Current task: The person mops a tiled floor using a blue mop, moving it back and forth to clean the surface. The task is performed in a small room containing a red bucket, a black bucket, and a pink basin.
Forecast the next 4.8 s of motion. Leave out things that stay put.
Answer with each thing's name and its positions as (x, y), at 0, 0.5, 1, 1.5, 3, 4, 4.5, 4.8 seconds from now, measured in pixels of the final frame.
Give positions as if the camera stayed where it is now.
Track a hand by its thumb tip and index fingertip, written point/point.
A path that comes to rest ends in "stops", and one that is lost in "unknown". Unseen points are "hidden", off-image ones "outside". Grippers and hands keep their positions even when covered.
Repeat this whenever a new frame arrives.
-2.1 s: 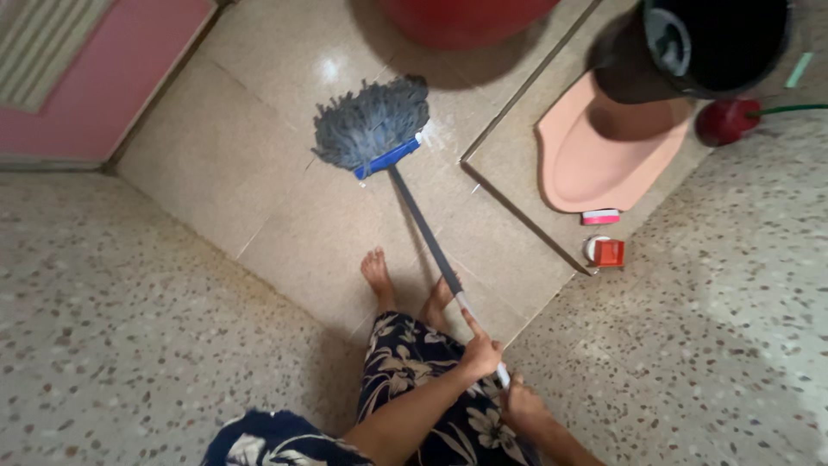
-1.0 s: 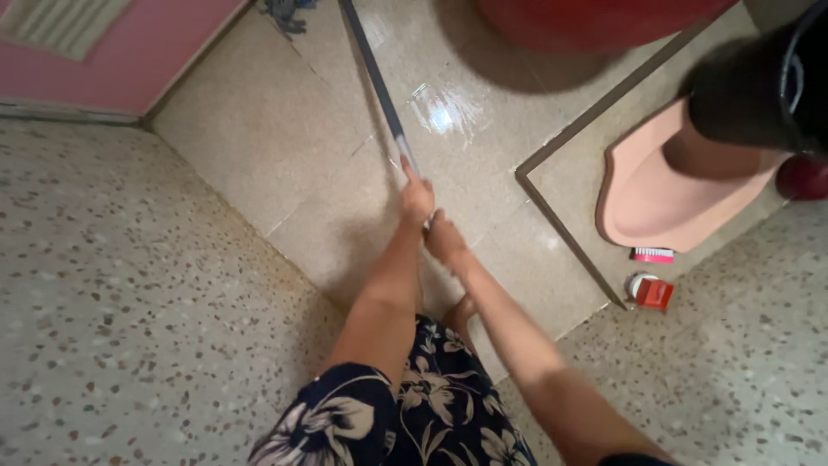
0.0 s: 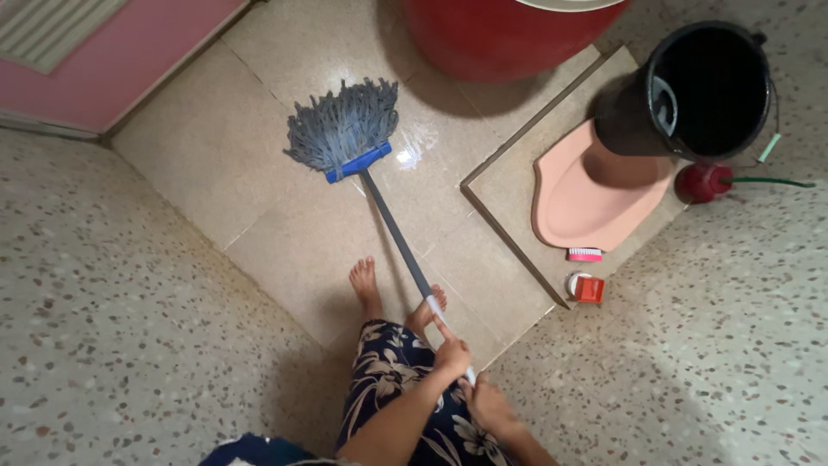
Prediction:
blue mop with gray strands and long handle: (388, 217) (367, 189) (290, 70) (299, 84) (379, 141) (357, 106) (408, 237) (409, 238)
left hand: (463, 346)/(432, 318) (447, 304)/(416, 281) (362, 166)/(329, 147) (377, 184)/(344, 163) (438, 262)/(420, 252) (413, 223)/(384, 194) (476, 372)/(444, 334) (469, 383)/(439, 348)
right hand: (462, 381)/(479, 382) (466, 360)/(466, 344) (360, 195)/(371, 199) (377, 213)/(395, 216) (433, 298)/(441, 296) (411, 256)/(424, 262) (477, 413)/(489, 418) (462, 417)/(472, 412)

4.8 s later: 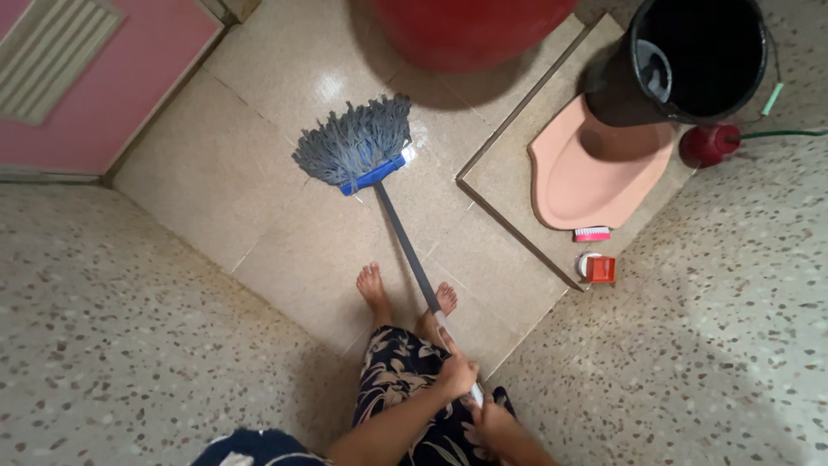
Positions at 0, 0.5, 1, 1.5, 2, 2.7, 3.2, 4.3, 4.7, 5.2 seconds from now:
blue mop with gray strands and long handle: (400, 229) (377, 190) (349, 55) (347, 80) (403, 221) (414, 247) (352, 118) (378, 171) (436, 259) (426, 247)
left hand: (476, 364)/(443, 333) (421, 326)/(391, 295) (380, 185)/(353, 145) (398, 196)/(366, 163) (484, 352)/(452, 316) (483, 383)/(444, 344) (412, 232)/(379, 202) (458, 297)/(420, 262) (516, 405)/(475, 363) (501, 390)/(462, 353)
right hand: (472, 397)/(482, 392) (413, 353)/(407, 363) (368, 212)/(373, 218) (389, 221)/(396, 233) (477, 381)/(482, 386) (473, 416)/(486, 407) (413, 269)/(421, 269) (458, 323)/(473, 336) (507, 452)/(522, 437) (498, 440)/(502, 414)

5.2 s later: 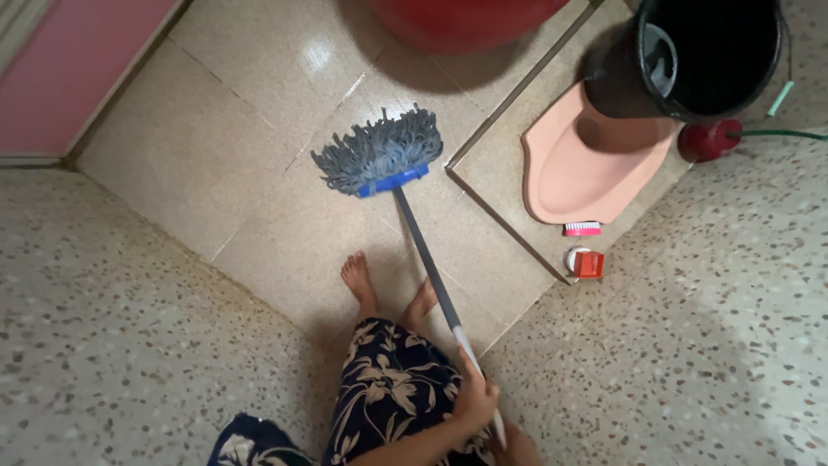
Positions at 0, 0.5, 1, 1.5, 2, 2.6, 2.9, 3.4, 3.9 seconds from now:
blue mop with gray strands and long handle: (419, 239) (349, 72) (332, 43) (389, 184) (411, 261) (342, 140) (288, 41) (299, 82) (360, 214)
left hand: (490, 384)/(453, 347) (406, 191)/(375, 161) (389, 162)/(358, 133) (463, 320)/(446, 305) (491, 407)/(452, 369) (411, 267)/(380, 242) (375, 151)/(340, 127) (381, 201)/(341, 179) (451, 329)/(423, 307)
right hand: (486, 432)/(491, 406) (398, 229)/(396, 219) (379, 184)/(386, 198) (458, 353)/(466, 363) (481, 439)/(493, 451) (409, 301)/(412, 307) (377, 183)/(383, 197) (372, 236)/(383, 247) (446, 365)/(461, 371)

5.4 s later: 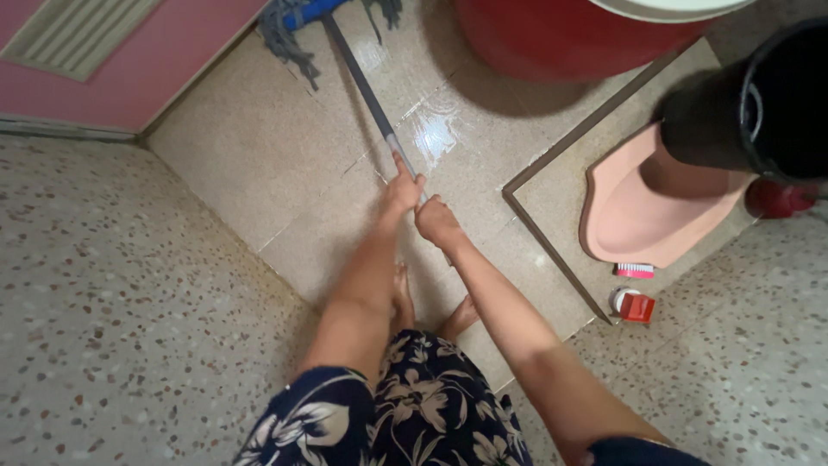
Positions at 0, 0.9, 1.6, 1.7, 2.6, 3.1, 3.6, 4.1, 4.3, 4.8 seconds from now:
blue mop with gray strands and long handle: (352, 65) (413, 198) (462, 303) (453, 294) (413, 28) (426, 115) (468, 275) (483, 313) (476, 303) (426, 132)
left hand: (423, 180)/(390, 154) (495, 326)/(469, 303) outside/(498, 418) (536, 451)/(489, 408) (436, 148)/(409, 104) (455, 247)/(432, 207) (525, 434)/(489, 382) outside/(508, 426) outside/(498, 416) (462, 252)/(436, 217)
right hand: (420, 210)/(432, 212) (490, 358)/(504, 367) outside outside (425, 157)/(427, 181) (447, 268)/(453, 275) (511, 457)/(516, 443) outside outside (447, 284)/(452, 282)

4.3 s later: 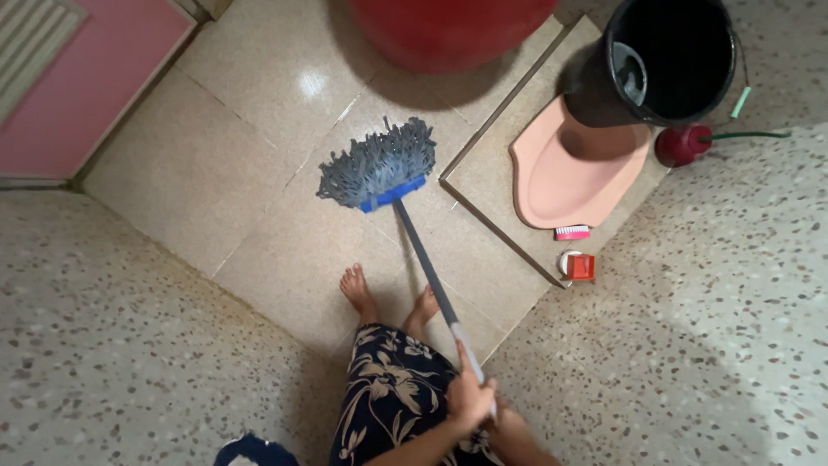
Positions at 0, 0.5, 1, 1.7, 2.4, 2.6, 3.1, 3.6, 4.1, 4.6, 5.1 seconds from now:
blue mop with gray strands and long handle: (419, 247) (343, 95) (320, 48) (402, 225) (424, 261) (396, 231) (322, 79) (313, 75) (368, 187) (398, 274) (325, 232)
left hand: (491, 380)/(451, 340) (398, 202)/(369, 174) (379, 161)/(351, 135) (480, 352)/(452, 317) (501, 403)/(462, 361) (470, 370)/(434, 332) (386, 177)/(365, 151) (382, 179)/(376, 174) (456, 304)/(445, 291) (498, 397)/(486, 387) (417, 323)/(414, 318)
right hand: (482, 415)/(492, 398) (388, 232)/(394, 232) (373, 184)/(383, 188) (472, 379)/(480, 382) (486, 422)/(497, 398) (461, 394)/(467, 376) (388, 198)/(387, 181) (385, 211)/(391, 208) (457, 329)/(468, 325) (499, 427)/(501, 404) (437, 350)/(438, 339)

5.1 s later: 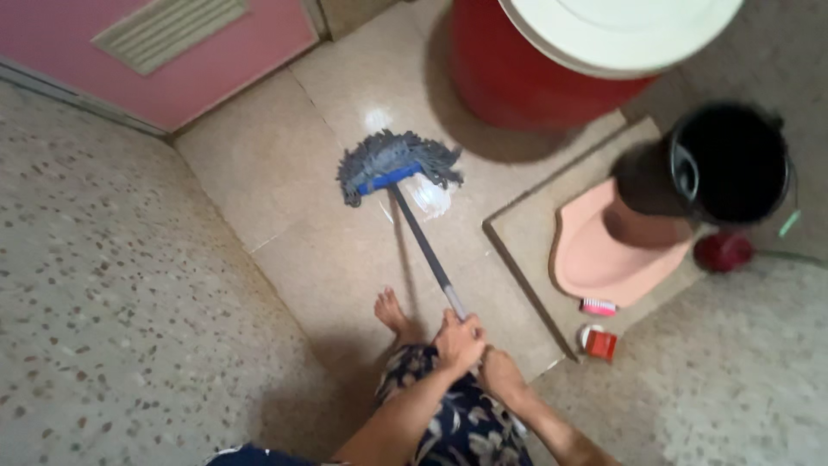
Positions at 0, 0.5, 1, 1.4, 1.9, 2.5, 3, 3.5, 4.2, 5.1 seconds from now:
blue mop with gray strands and long handle: (415, 228) (330, 116) (328, 118) (375, 171) (423, 237) (355, 188) (273, 124) (343, 163) (443, 238) (287, 151)
left hand: (481, 331)/(477, 327) (401, 190)/(396, 188) (401, 205)/(398, 202) (469, 265)/(463, 260) (536, 334)/(523, 326) (457, 262)/(449, 257) (358, 186)/(353, 177) (443, 232)/(437, 228) (580, 319)/(572, 320) (377, 204)/(379, 209)
right hand: (483, 367)/(486, 357) (404, 216)/(408, 219) (407, 231)/(415, 233) (475, 290)/(482, 292) (538, 360)/(553, 350) (469, 298)/(478, 284) (368, 218)/(386, 213) (458, 270)/(473, 266) (578, 330)/(588, 319) (404, 248)/(413, 237)

